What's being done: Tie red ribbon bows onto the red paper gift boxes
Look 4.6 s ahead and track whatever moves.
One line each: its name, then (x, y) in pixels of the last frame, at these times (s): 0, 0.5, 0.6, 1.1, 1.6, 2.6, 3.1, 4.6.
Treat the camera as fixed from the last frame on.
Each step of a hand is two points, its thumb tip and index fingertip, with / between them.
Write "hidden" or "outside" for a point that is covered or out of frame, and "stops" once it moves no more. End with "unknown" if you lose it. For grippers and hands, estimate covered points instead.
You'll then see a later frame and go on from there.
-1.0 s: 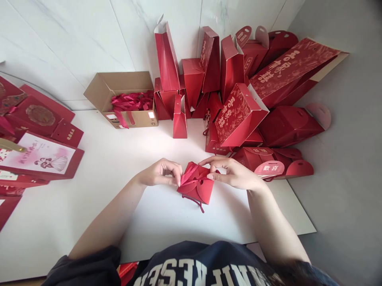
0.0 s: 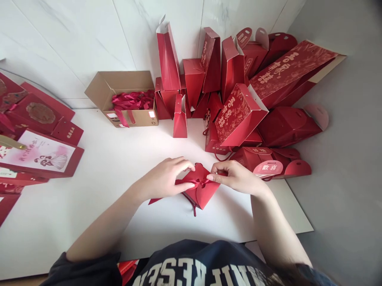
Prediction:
small red gift box with cord handles: (200, 188) (199, 185) (200, 185) (195, 183) (196, 181) (194, 176) stops
red satin ribbon: (198, 182) (198, 180) (198, 181) (195, 178) (195, 176) (194, 172) stops
left hand: (192, 183)/(194, 174) (190, 178)/(185, 186) (191, 178)/(184, 189) (188, 173)/(180, 185) (189, 177)/(178, 186) (187, 171)/(178, 180) (185, 171)/(182, 180) (181, 172)/(177, 179)
right hand: (208, 177)/(216, 183) (209, 176)/(213, 181) (209, 175)/(213, 179) (205, 174)/(211, 182) (203, 171)/(208, 175) (205, 170)/(210, 174) (209, 166)/(212, 172) (209, 165)/(213, 171)

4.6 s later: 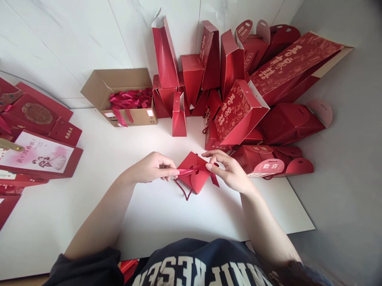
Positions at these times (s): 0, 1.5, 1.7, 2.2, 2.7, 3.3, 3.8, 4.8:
left hand: (179, 172)/(176, 179) (184, 167)/(176, 174) (185, 172)/(179, 173) (189, 168)/(190, 172) (186, 168)/(184, 175) (183, 166)/(168, 173) (180, 176)/(178, 183) (187, 170)/(186, 174)

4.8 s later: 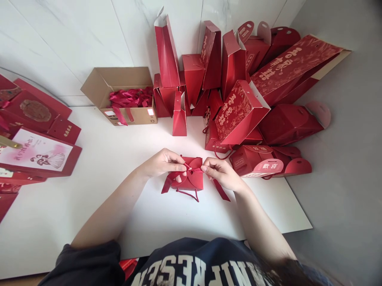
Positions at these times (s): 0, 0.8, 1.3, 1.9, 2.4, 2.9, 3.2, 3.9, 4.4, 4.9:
red satin ribbon: (192, 169) (188, 170) (184, 169) (184, 170) (183, 171) (189, 168) stops
left hand: (188, 169)/(186, 173) (188, 174)/(193, 168) (189, 176)/(192, 172) (190, 170)/(189, 169) (191, 163)/(186, 166) (184, 174)/(183, 167) (176, 162)/(171, 166) (173, 171)/(167, 173) (175, 168)/(172, 173) (187, 166)/(185, 170)
right hand: (203, 166)/(210, 175) (195, 172)/(186, 169) (192, 172)/(183, 169) (195, 165)/(193, 169) (193, 166)/(193, 167) (198, 169)/(197, 168) (212, 167)/(212, 177) (202, 172)/(207, 179) (202, 169)/(207, 178) (200, 172)/(204, 179)

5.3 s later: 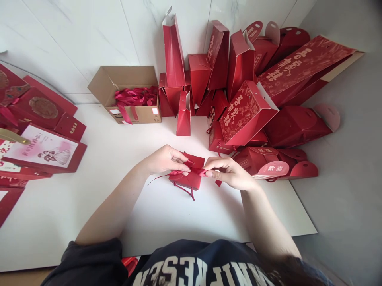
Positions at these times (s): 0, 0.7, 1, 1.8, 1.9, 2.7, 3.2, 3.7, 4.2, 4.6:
red satin ribbon: (193, 170) (188, 169) (186, 169) (192, 168) (188, 168) (187, 168) (188, 171) (189, 168) (189, 169) (191, 163)
left hand: (190, 171)/(191, 169) (193, 170)/(191, 173) (192, 168)/(192, 170) (181, 167)/(181, 168) (179, 159)/(177, 165) (178, 169)/(169, 172) (174, 177)/(168, 179) (175, 166)/(170, 169) (177, 173)/(172, 178) (184, 159)/(184, 164)
right hand: (206, 174)/(201, 176) (193, 170)/(182, 166) (197, 164)/(192, 163) (203, 164)/(204, 172) (201, 167)/(204, 174) (200, 171)/(207, 179) (204, 167)/(209, 175) (206, 165)/(210, 173) (205, 166)/(209, 173) (210, 164)/(214, 172)

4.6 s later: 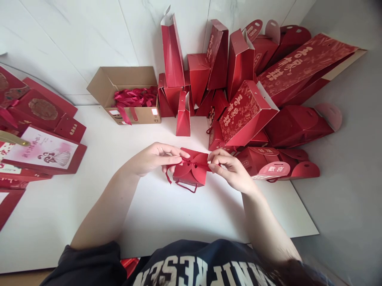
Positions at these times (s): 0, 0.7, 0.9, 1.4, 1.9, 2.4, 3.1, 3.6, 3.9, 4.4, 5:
small red gift box with cord handles: (191, 168) (191, 165) (191, 171) (192, 172) (192, 174) (187, 173) (184, 176) stops
red satin ribbon: (190, 164) (191, 164) (191, 167) (191, 169) (193, 169) (192, 168) (189, 169) (188, 169) (188, 172) (190, 172) (186, 170)
left hand: (183, 160)/(184, 165) (173, 166)/(168, 172) (173, 170)/(167, 175) (175, 176)/(172, 180) (192, 167)/(190, 171) (189, 167)/(187, 170) (186, 176)/(192, 167) (186, 175)/(190, 170) (187, 170)/(186, 171) (188, 171)/(190, 167) (186, 176)/(190, 168)
right hand: (209, 165)/(214, 173) (212, 163)/(215, 171) (211, 162)/(214, 170) (208, 162)/(212, 170) (207, 162)/(212, 171) (207, 164)/(209, 174) (196, 171)/(186, 171) (192, 174)/(181, 166) (190, 177)/(182, 170) (194, 171)/(196, 168) (190, 174)/(192, 176)

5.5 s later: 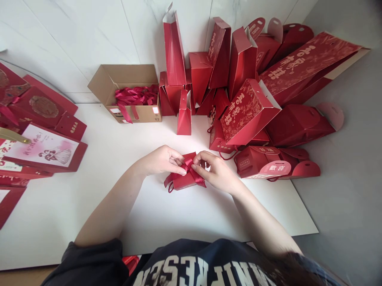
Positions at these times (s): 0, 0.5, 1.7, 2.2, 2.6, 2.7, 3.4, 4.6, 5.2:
left hand: (187, 174)/(187, 172) (187, 174)/(190, 171) (190, 170)/(186, 168) (189, 168)/(182, 167) (189, 168)/(182, 168) (188, 169)/(182, 167) (187, 165)/(182, 169) (179, 167)/(186, 170) (179, 166)/(181, 170)
right hand: (195, 167)/(196, 169) (193, 168)/(194, 168) (193, 166)/(196, 169) (186, 174)/(189, 167) (188, 169)/(187, 166) (188, 167)/(187, 166) (190, 169)/(190, 172) (193, 168)/(186, 167) (188, 167)/(187, 167)

